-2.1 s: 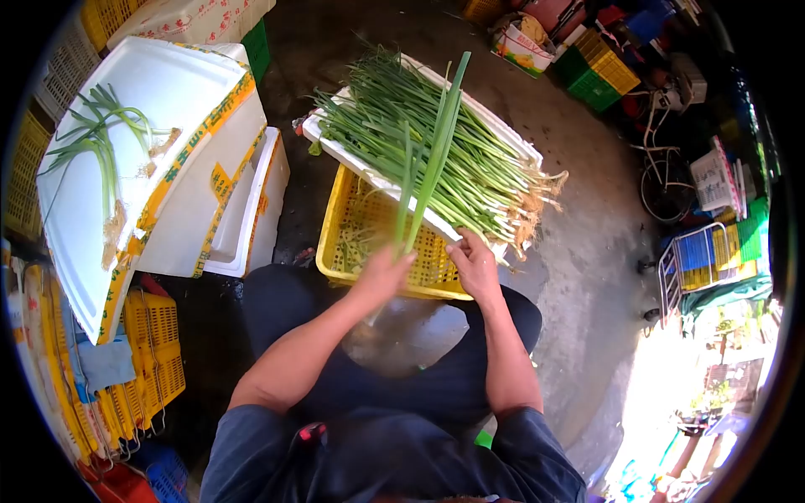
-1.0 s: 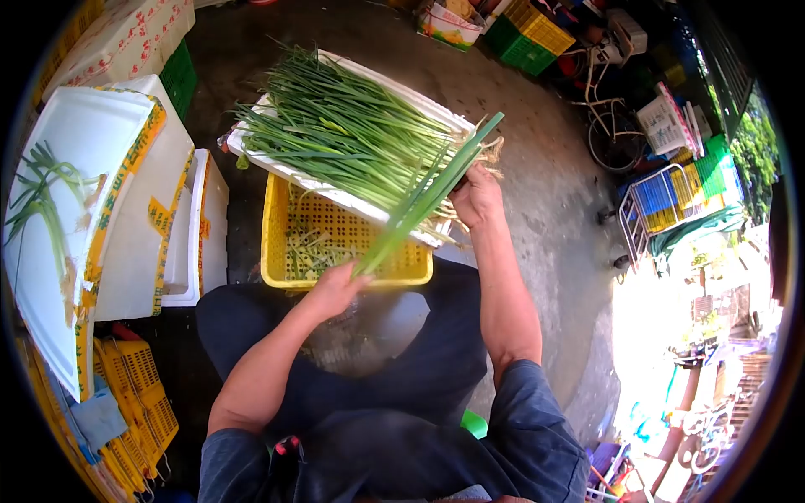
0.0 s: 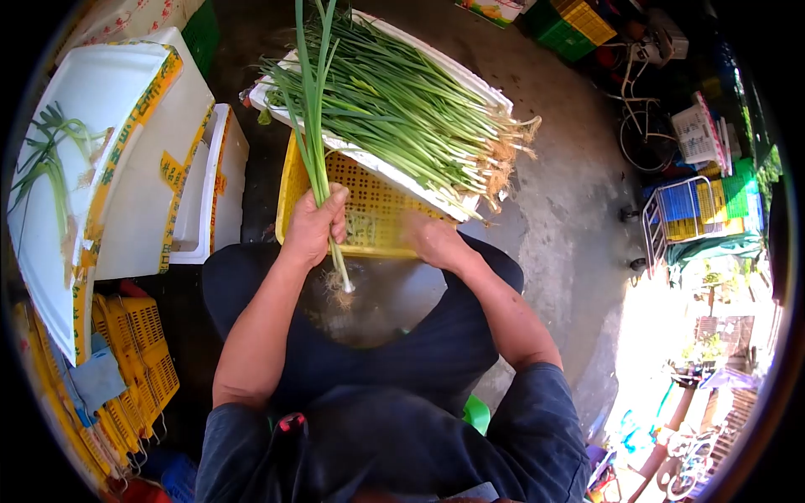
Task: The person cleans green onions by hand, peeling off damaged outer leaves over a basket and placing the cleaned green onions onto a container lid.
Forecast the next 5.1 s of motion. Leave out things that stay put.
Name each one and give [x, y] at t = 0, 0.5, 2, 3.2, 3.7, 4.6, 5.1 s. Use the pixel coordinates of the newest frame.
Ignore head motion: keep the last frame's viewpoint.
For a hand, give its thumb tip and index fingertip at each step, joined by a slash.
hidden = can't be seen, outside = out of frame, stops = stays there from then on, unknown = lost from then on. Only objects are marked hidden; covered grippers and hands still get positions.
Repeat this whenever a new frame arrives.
bunch of green onions: [316, 157] [284, 166] [324, 200] [326, 195] [324, 192] [336, 234] [323, 242]
left hand: [343, 192]/[343, 195] [322, 175]/[325, 174] [339, 201]/[344, 203] [342, 205]/[344, 206] [335, 200]/[339, 206] [357, 261]/[358, 260] [346, 273]/[345, 274]
right hand: [402, 236]/[400, 211] [484, 116]/[482, 110] [362, 246]/[361, 247] [348, 187]/[344, 197] [352, 202]/[348, 208] [374, 198]/[361, 204] [405, 107]/[394, 105]

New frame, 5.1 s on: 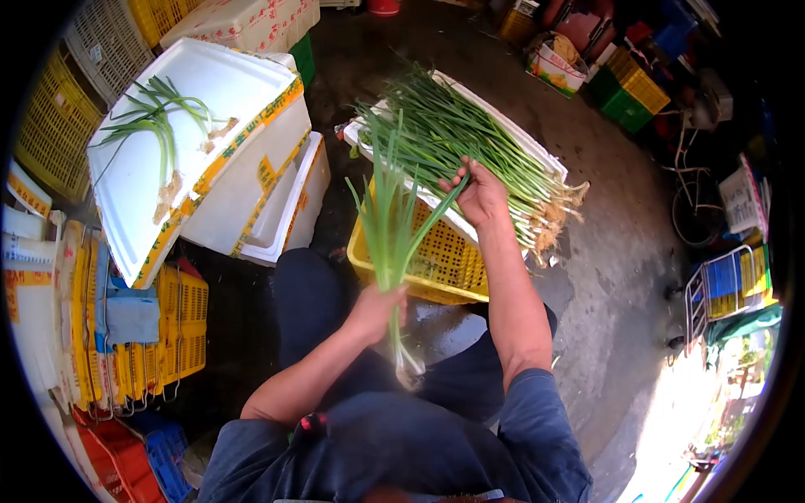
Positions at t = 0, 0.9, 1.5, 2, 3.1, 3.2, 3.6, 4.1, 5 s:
bunch of green onions: [391, 258] [403, 233] [347, 173] [348, 199] [420, 242] [422, 243] [407, 255] [365, 220] [154, 130]
left hand: [404, 287]/[403, 288] [406, 272]/[398, 279] [364, 206]/[370, 213] [365, 243]/[366, 253] [420, 291]/[417, 294] [419, 293]/[416, 297] [408, 288]/[405, 294] [381, 244]/[382, 249] [155, 115]/[156, 118]
right hand: [473, 161]/[464, 158] [596, 185]/[591, 192] [458, 248]/[463, 248] [431, 244]/[440, 246] [489, 140]/[483, 142] [492, 142]/[486, 146] [518, 159]/[517, 159] [468, 253]/[478, 252] [459, 269]/[464, 266]

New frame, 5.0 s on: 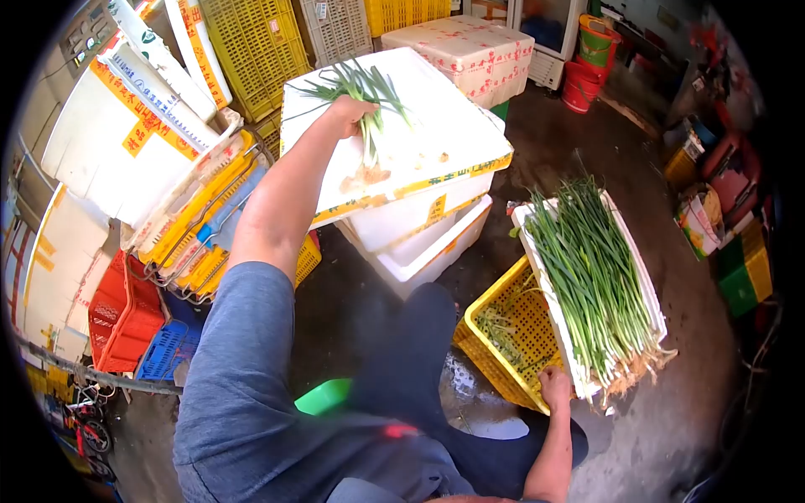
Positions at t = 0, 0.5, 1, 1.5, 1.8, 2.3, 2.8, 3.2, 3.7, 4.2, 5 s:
thin green onion: hidden hidden hidden hidden hidden hidden [691, 322] [635, 324] [542, 281] [549, 299] [534, 312]
left hand: [378, 105]/[376, 108] [388, 107]/[369, 113] [531, 292]/[529, 277] [531, 321]/[527, 310] [538, 318]/[533, 308] [537, 317]/[533, 307] [540, 318]/[535, 308] [540, 315]/[537, 308] [543, 292]/[548, 295] [544, 303]/[547, 309] [545, 308]/[541, 319]
right hand: [542, 374]/[546, 374] [544, 372]/[547, 373] [582, 348]/[587, 344] [606, 350]/[609, 349] [596, 356]/[603, 356] [603, 355]/[615, 348] [656, 344]/[654, 346] [624, 350]/[622, 357] [519, 330]/[510, 338] [563, 320]/[560, 316] [571, 313]/[566, 313]

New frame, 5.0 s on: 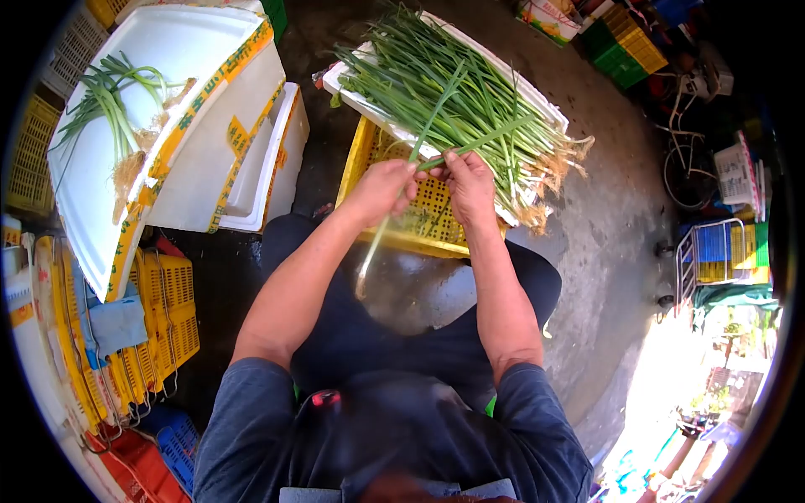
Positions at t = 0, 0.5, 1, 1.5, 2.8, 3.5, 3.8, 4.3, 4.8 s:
thin green onion: [405, 176] [391, 188] [378, 172] [360, 161] [381, 149] [371, 160] [357, 153] [375, 147] [368, 143]
green onion outer leaf: [472, 147] [467, 182] [484, 253] [599, 275] [422, 223] [460, 226] [482, 230] hidden hidden
left hand: [415, 165]/[419, 178] [396, 152]/[406, 165] [361, 136]/[372, 144] [326, 131]/[340, 136] [384, 141]/[396, 137] [364, 141]/[376, 144] [354, 132]/[364, 134] [382, 146]/[390, 147] [379, 135]/[378, 146]
right hand: [450, 153]/[444, 156] [437, 185]/[434, 181] [468, 250]/[469, 244] [619, 298]/[616, 290] [427, 208]/[420, 219] [464, 239]/[454, 241] [484, 244]/[478, 239] [467, 210]/[466, 210] [511, 191]/[518, 193]

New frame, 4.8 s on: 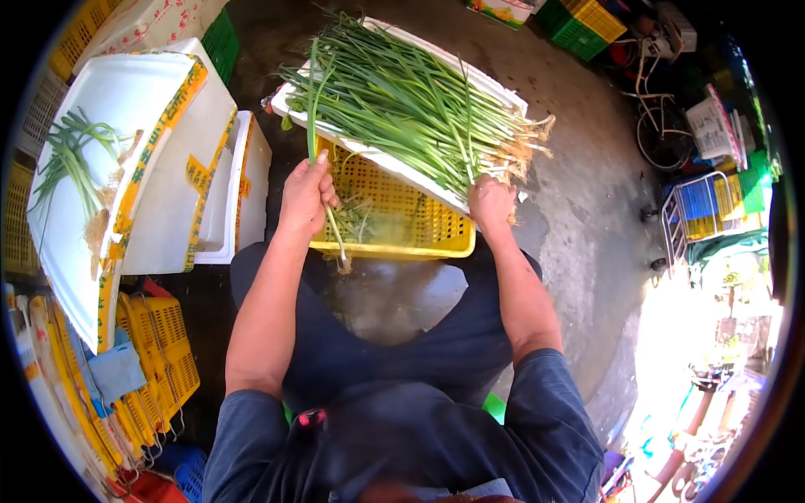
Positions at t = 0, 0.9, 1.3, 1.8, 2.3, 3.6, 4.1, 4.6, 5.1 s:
thin green onion: [314, 163] [328, 169] [338, 177] [296, 167] [316, 160] [336, 176] stops
leafy green onion: hidden [369, 151] [351, 170] [316, 160] [339, 166] [354, 175] [355, 175] [356, 179] [358, 181]
left hand: [323, 154]/[325, 165] [347, 163]/[352, 167] [350, 161]/[356, 165] [307, 150]/[312, 150] [335, 158]/[343, 159] [361, 171]/[362, 171] [364, 171]/[355, 177] [366, 173]/[355, 180] [368, 178]/[354, 183]
right hand: [473, 185]/[481, 186] [420, 222]/[420, 210] [408, 238]/[405, 228] [415, 235]/[418, 227] [403, 180]/[397, 179] [359, 212]/[365, 211] [364, 210]/[372, 213] [368, 214]/[375, 215] [368, 209]/[373, 207]

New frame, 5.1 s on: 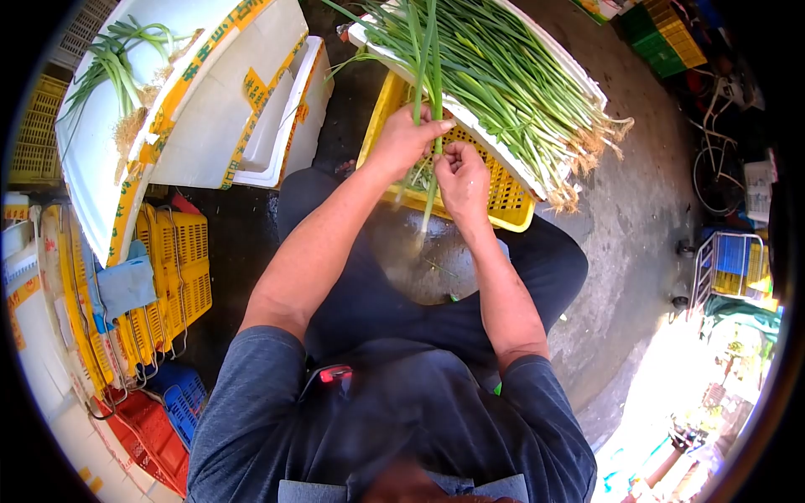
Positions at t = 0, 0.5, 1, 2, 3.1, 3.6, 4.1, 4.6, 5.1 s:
thin green onion: [416, 119] [413, 117] [393, 106] [408, 113] [391, 105] [374, 97] [394, 107] [398, 107] [407, 111]
leafy green onion: [438, 126] [433, 125] [416, 121] [429, 119] [418, 125] [401, 116] [416, 116] [417, 120] [432, 118]
left hand: [450, 125]/[433, 126] [443, 117]/[431, 123] [419, 99]/[412, 108] [440, 113]/[427, 118] [409, 104]/[419, 104] [391, 90]/[402, 89] [416, 104]/[424, 108] [416, 103]/[425, 105] [429, 111]/[436, 114]
right hand: [441, 158]/[446, 157] [427, 176]/[435, 173] [431, 317]/[433, 308] [441, 166]/[437, 170] [485, 182]/[482, 183] [515, 246]/[511, 241] [462, 136]/[459, 131] [429, 126]/[433, 120] [442, 108]/[439, 110]

